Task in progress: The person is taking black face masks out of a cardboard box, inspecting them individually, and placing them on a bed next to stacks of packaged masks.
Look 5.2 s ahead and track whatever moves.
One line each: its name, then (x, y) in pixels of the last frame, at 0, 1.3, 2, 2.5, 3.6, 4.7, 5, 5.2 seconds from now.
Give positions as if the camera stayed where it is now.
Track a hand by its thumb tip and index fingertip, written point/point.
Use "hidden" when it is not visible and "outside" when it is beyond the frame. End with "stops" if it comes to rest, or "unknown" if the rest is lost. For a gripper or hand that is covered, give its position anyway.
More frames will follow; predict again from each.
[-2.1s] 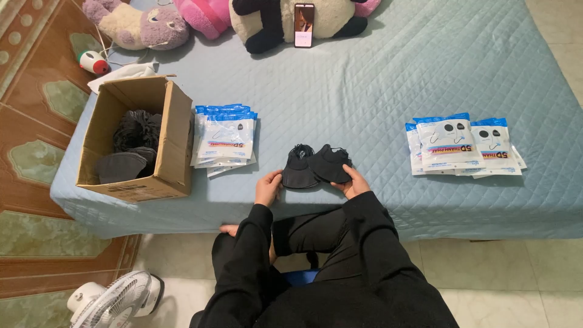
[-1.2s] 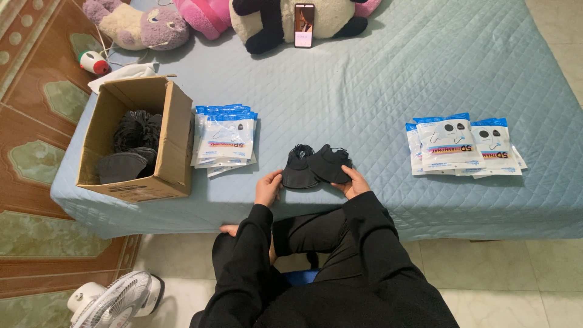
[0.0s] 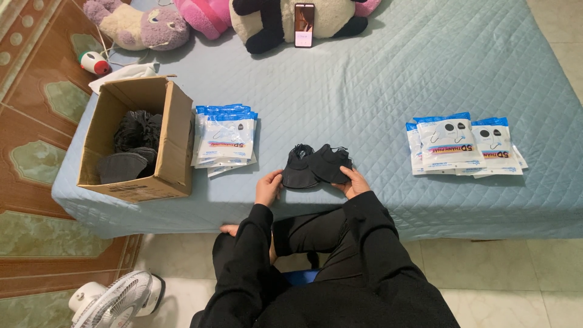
left hand: (280, 175)/(282, 170) (280, 175)/(283, 170) (281, 175)/(283, 169) (280, 175)/(283, 170) (281, 174)/(282, 169) (305, 171)/(299, 160) (303, 174)/(299, 171) (295, 173)/(296, 169)
right hand: (340, 167)/(339, 162) (340, 167)/(340, 162) (340, 167)/(339, 163) (340, 166)/(340, 163) (339, 167)/(340, 164) (328, 169)/(331, 165) stops

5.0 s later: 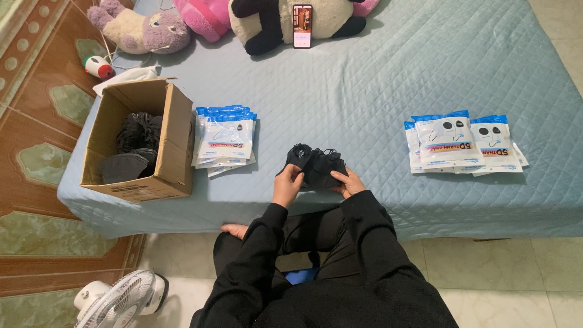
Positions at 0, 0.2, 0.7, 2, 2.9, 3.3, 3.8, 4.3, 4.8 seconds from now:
bunch of black face masks: (325, 170) (331, 169) (338, 159) (336, 160) (325, 172) (320, 177) (320, 177) (325, 172) (326, 169)
black face mask: (319, 169) (313, 168) (295, 168) stops
left hand: (303, 175)/(300, 172) (295, 174)/(297, 171) (278, 174)/(278, 169) stops
right hand: (330, 172)/(333, 168) (332, 168)/(336, 165) (345, 164)/(347, 159) (344, 165)/(345, 160) (331, 172)/(331, 168) (328, 177)/(327, 172) (327, 177)/(327, 172) (332, 172)/(332, 167) (335, 170)/(335, 165)

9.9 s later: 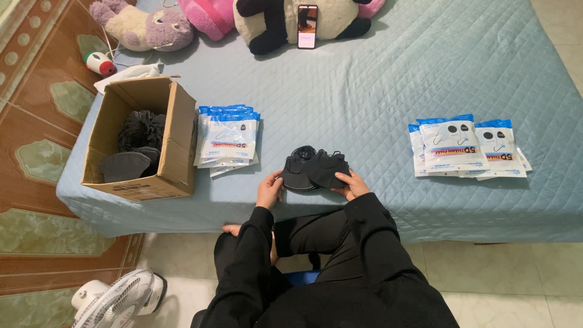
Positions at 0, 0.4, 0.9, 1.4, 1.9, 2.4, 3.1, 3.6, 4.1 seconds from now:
bunch of black face masks: (326, 169) (326, 170) (323, 170) (322, 174) (331, 167) (338, 161) (329, 167) (324, 171) (324, 170)
black face mask: hidden hidden hidden (319, 173) (312, 164) (298, 169) stops
left hand: (281, 178)/(283, 171) (281, 178)/(282, 170) (279, 174)/(279, 167) (305, 172)/(301, 164) (292, 167)/(292, 165) (281, 177)/(281, 169) (279, 176)/(277, 171) stops
right hand: (335, 172)/(336, 167) (334, 173)/(336, 168) (331, 172)/(333, 167) (326, 175)/(330, 171) (333, 169)/(337, 167) (344, 164)/(347, 162) (339, 167)/(337, 165) (335, 169)/(331, 166) (334, 168)/(331, 167)

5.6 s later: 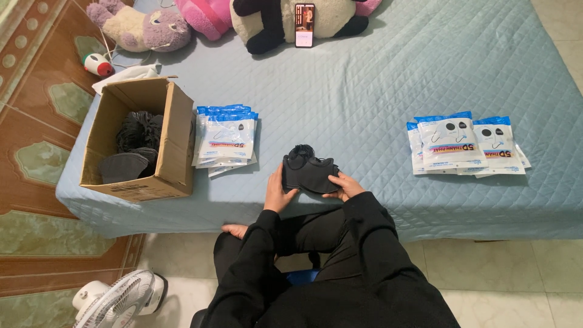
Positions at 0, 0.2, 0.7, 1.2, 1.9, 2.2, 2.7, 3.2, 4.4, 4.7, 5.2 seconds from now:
bunch of black face masks: (319, 176) (320, 175) (327, 166) (328, 166) (329, 165) (323, 173) (323, 175) (338, 161) (314, 178) stops
black face mask: hidden hidden hidden hidden hidden hidden (319, 175) (293, 156) (291, 172) stops
left hand: (299, 189)/(281, 162) (300, 189)/(281, 161) (300, 188)/(281, 162) (300, 188)/(282, 162) (295, 183)/(279, 163) (305, 176)/(293, 157) (306, 178)/(304, 176) (277, 165)/(276, 162) (295, 192)/(271, 164) (294, 192)/(273, 165) (294, 193)/(275, 166)
right hand: (328, 175)/(324, 170) (329, 174)/(325, 170) (341, 165)/(335, 162) (341, 166)/(336, 162) (338, 167)/(336, 166) (330, 174)/(330, 171) (327, 175)/(327, 171) (345, 163)/(345, 164) (325, 174)/(320, 175) stops

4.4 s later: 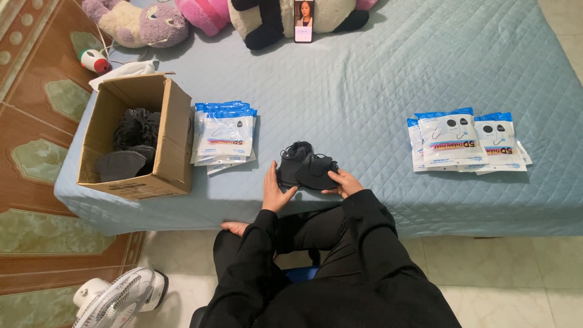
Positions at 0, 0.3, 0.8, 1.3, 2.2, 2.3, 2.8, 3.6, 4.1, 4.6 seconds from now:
bunch of black face masks: (317, 173) (317, 176) (318, 176) (320, 174) (326, 165) (327, 165) (323, 168) (326, 167) (331, 165) (340, 155)
black face mask: hidden hidden hidden hidden hidden hidden hidden (322, 167) (317, 166) (298, 169)
left hand: (297, 187)/(273, 159) (297, 188)/(276, 160) (296, 188)/(278, 161) (296, 189)/(279, 163) (296, 189)/(278, 162) (297, 189)/(277, 162) (297, 173)/(285, 153) (307, 179)/(304, 165) (298, 174)/(299, 168) (278, 175)/(278, 167)
right hand: (327, 170)/(323, 171) (325, 172)/(322, 174) (325, 172)/(324, 174) (330, 170)/(327, 171) (339, 163)/(334, 161) (339, 163)/(333, 162) (334, 167)/(332, 167) (330, 165)/(332, 165) (335, 163)/(334, 163) (350, 156)/(349, 159)

